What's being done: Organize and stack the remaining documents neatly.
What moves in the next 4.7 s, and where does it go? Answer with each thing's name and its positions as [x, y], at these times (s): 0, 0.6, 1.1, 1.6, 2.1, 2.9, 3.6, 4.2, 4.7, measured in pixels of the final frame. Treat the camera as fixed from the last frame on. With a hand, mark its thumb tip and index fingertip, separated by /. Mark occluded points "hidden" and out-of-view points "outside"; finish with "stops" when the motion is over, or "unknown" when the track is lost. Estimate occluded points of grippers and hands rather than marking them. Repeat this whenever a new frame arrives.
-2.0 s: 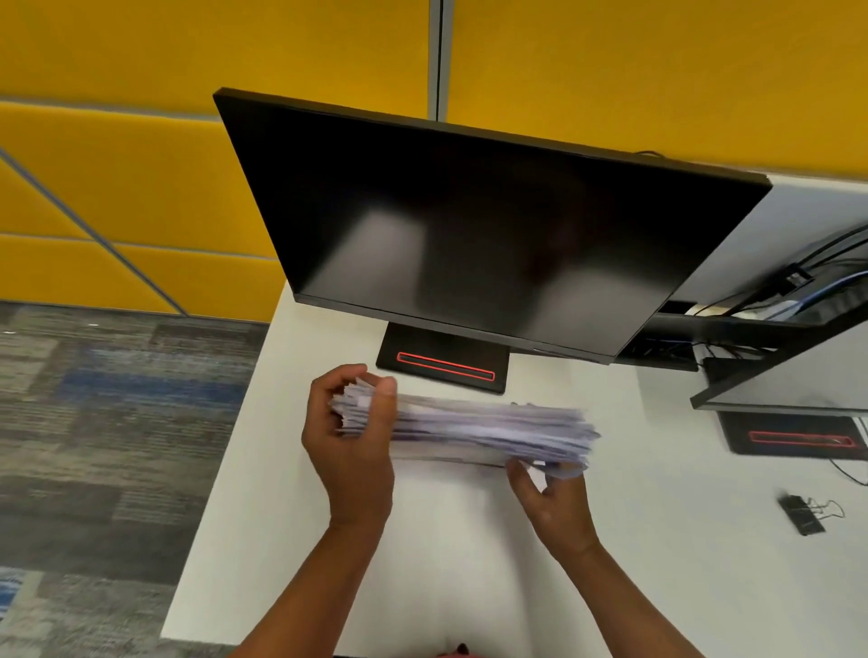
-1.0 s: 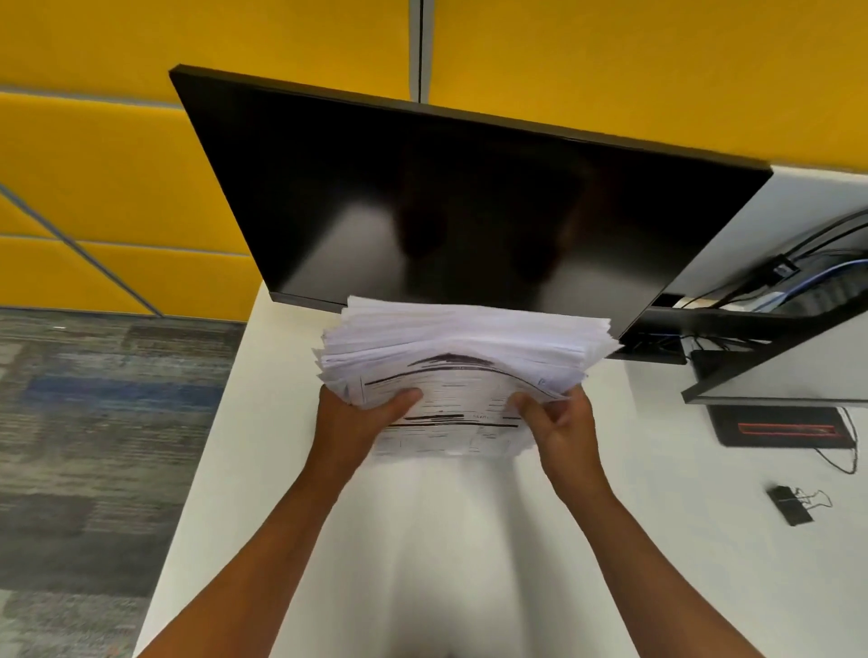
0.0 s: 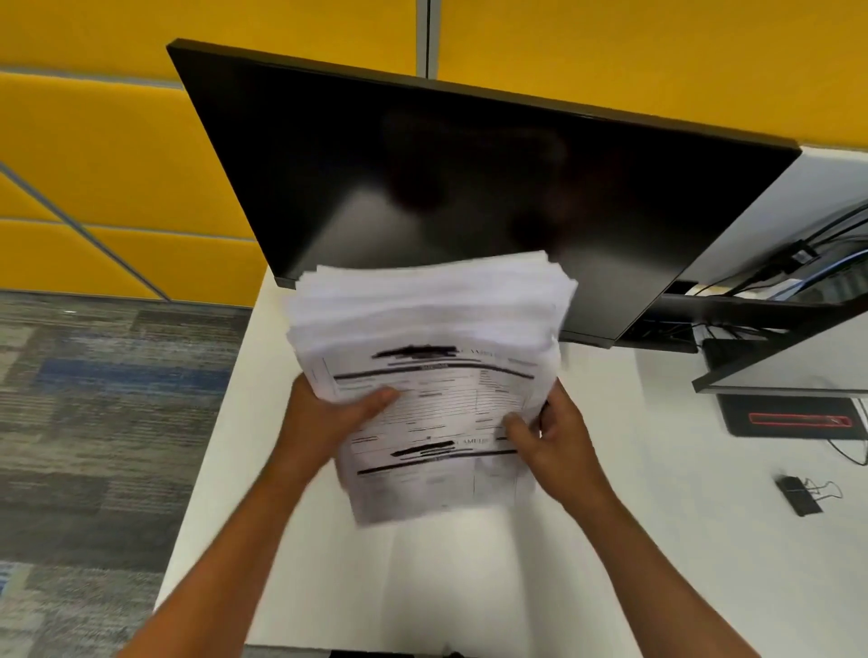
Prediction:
stack of printed paper forms: [434, 393] [394, 432] [463, 452] [484, 442] [483, 474] [483, 395] [467, 420] [464, 406] [482, 410]
left hand: [403, 397]/[379, 363] [332, 430]/[349, 421] [263, 417]/[347, 424] [403, 445]/[384, 406] [414, 492]/[407, 448] [411, 419]/[403, 395] [399, 449]/[380, 418] [392, 430]/[373, 399] [412, 435]/[398, 408]
right hand: [508, 419]/[506, 381] [532, 438]/[472, 433] [549, 469]/[538, 432] [572, 455]/[576, 413] [552, 484]/[546, 426] [547, 435]/[559, 412] [529, 449]/[551, 404] [531, 442]/[541, 409] [533, 438]/[548, 399]

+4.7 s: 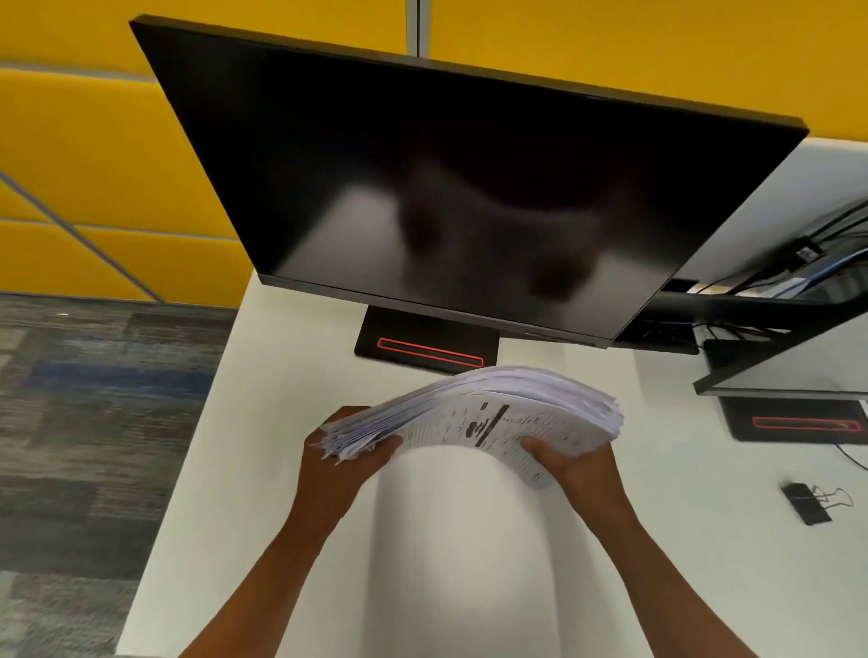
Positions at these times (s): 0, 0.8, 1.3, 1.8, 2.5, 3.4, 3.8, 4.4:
stack of printed paper forms: [472, 412] [470, 428] [461, 436] [465, 421] [470, 359] [487, 373] [479, 407] [473, 382]
left hand: [397, 438]/[383, 410] [378, 448]/[383, 422] [388, 421]/[397, 412] [399, 428]/[394, 370] [442, 384]/[417, 352] [453, 415]/[422, 379] [427, 425]/[388, 387] [433, 392]/[412, 351]
right hand: [526, 442]/[542, 401] [564, 495]/[563, 405] [475, 412]/[467, 397] [526, 421]/[512, 386] [516, 391]/[520, 374] [502, 415]/[516, 393] [514, 422]/[521, 381] [507, 401]/[518, 372]

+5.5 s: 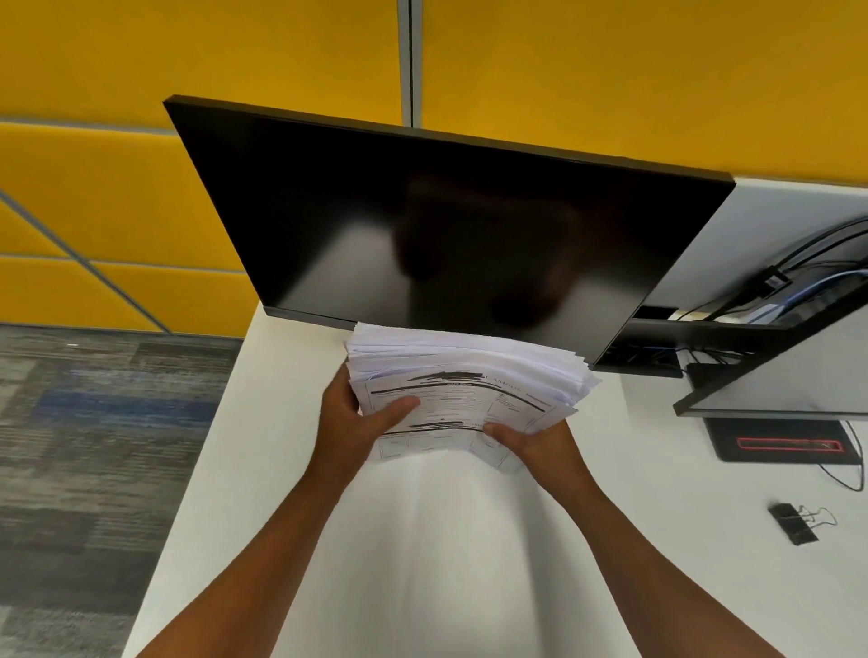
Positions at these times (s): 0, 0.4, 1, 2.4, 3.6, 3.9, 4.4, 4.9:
stack of printed paper forms: [461, 393] [460, 397] [433, 450] [373, 473] [480, 523] [467, 502] [459, 366] [469, 398]
left hand: [415, 391]/[388, 353] [392, 351]/[381, 337] [383, 446]/[378, 412] [361, 500]/[309, 502] [427, 506]/[437, 464] [408, 492]/[419, 452] [402, 397]/[391, 356] [404, 413]/[395, 390]
right hand: [487, 425]/[499, 391] [488, 428]/[498, 395] [471, 474]/[467, 431] [424, 508]/[445, 461] [567, 386]/[537, 403] [584, 391]/[521, 417] [517, 407]/[520, 370] [520, 432]/[523, 404]

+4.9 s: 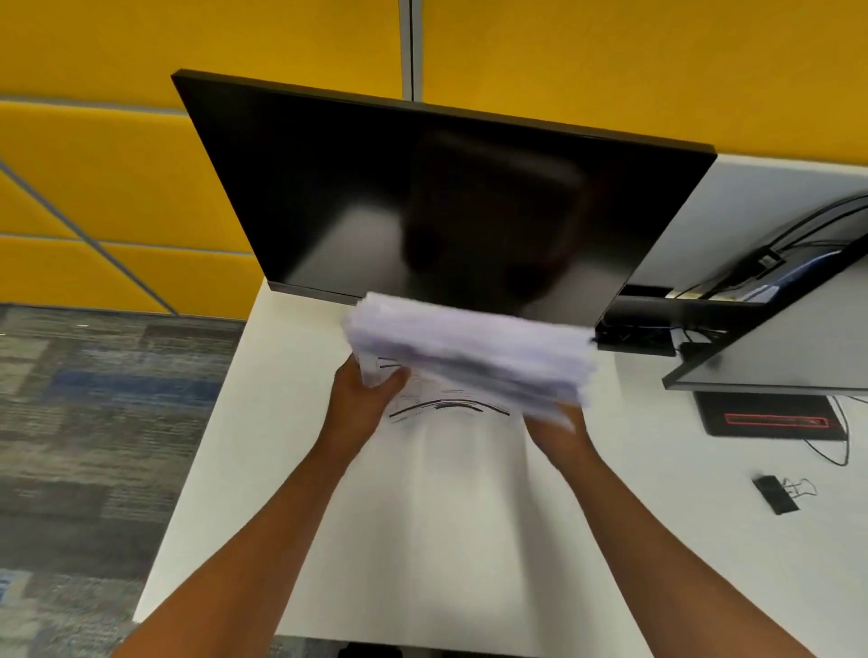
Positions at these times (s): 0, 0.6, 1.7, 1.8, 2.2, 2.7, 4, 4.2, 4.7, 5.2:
stack of printed paper forms: [464, 369] [459, 356] [465, 367] [465, 372] [468, 379] [463, 370] [462, 392] [452, 361] [458, 354] [459, 368]
left hand: [402, 382]/[393, 361] [424, 378]/[404, 355] [430, 392]/[404, 356] [430, 393]/[398, 352] [436, 398]/[412, 355] [431, 402]/[412, 366] [428, 403]/[399, 362] [427, 370]/[385, 330] [424, 386]/[400, 349] [426, 398]/[382, 370]
right hand: [512, 401]/[516, 376] [492, 381]/[499, 358] [494, 395]/[504, 373] [497, 399]/[506, 374] [491, 406]/[501, 375] [493, 407]/[507, 379] [489, 413]/[500, 384] [481, 393]/[492, 367] [480, 396]/[501, 369] [473, 404]/[494, 384]

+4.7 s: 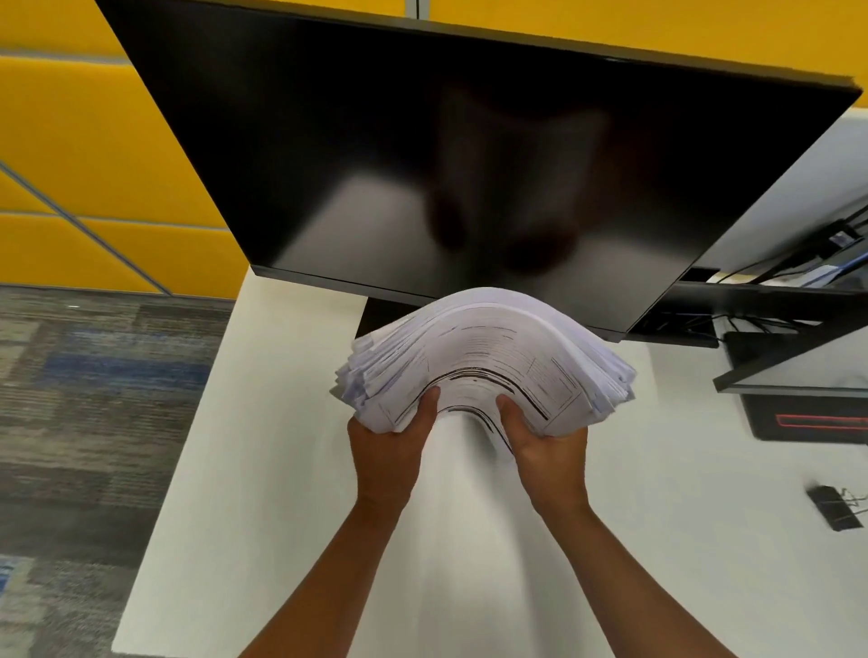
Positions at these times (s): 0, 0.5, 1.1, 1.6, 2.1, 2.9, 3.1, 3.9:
stack of printed paper forms: [477, 355] [476, 368] [491, 383] [504, 473] [434, 441] [484, 481] [484, 477] [476, 497]
left hand: [436, 394]/[408, 355] [438, 403]/[387, 369] [416, 433]/[412, 403] [430, 510]/[435, 473] [382, 427]/[401, 401] [454, 380]/[439, 347] [469, 427]/[459, 403] [441, 426]/[433, 413]
right hand: [502, 403]/[528, 371] [493, 409]/[516, 385] [497, 451]/[511, 428] [471, 524]/[486, 500] [363, 571]/[389, 593] [522, 399]/[522, 390] [524, 398]/[522, 391] [524, 453]/[523, 424]

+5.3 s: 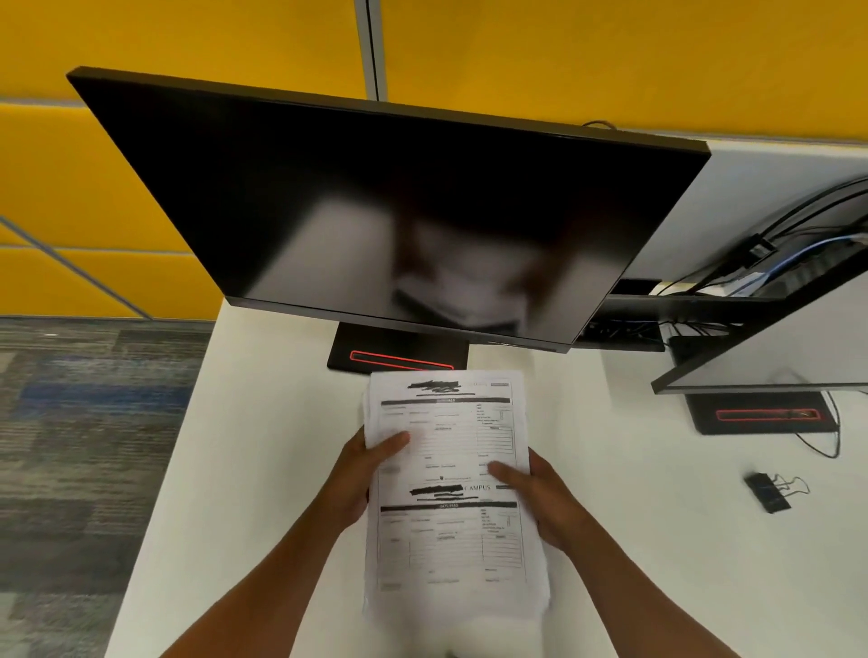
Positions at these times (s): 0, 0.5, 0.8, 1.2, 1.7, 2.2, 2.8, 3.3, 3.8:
stack of printed paper forms: [450, 491] [450, 476] [412, 502] [434, 508] [441, 476] [452, 360] [445, 379] [442, 371] [463, 358]
left hand: [410, 445]/[407, 422] [415, 460]/[412, 427] [413, 456]/[433, 427] [442, 447]/[448, 431] [378, 476]/[354, 470] [413, 402]/[395, 361] [412, 415]/[394, 377] [408, 388]/[376, 357] [417, 399]/[399, 362]
right hand: [489, 470]/[485, 449] [485, 456]/[485, 438] [476, 482]/[510, 482] [468, 461]/[472, 444] [487, 492]/[477, 474] [488, 412]/[497, 374] [488, 409]/[491, 381] [465, 413]/[474, 394] [488, 397]/[498, 371]

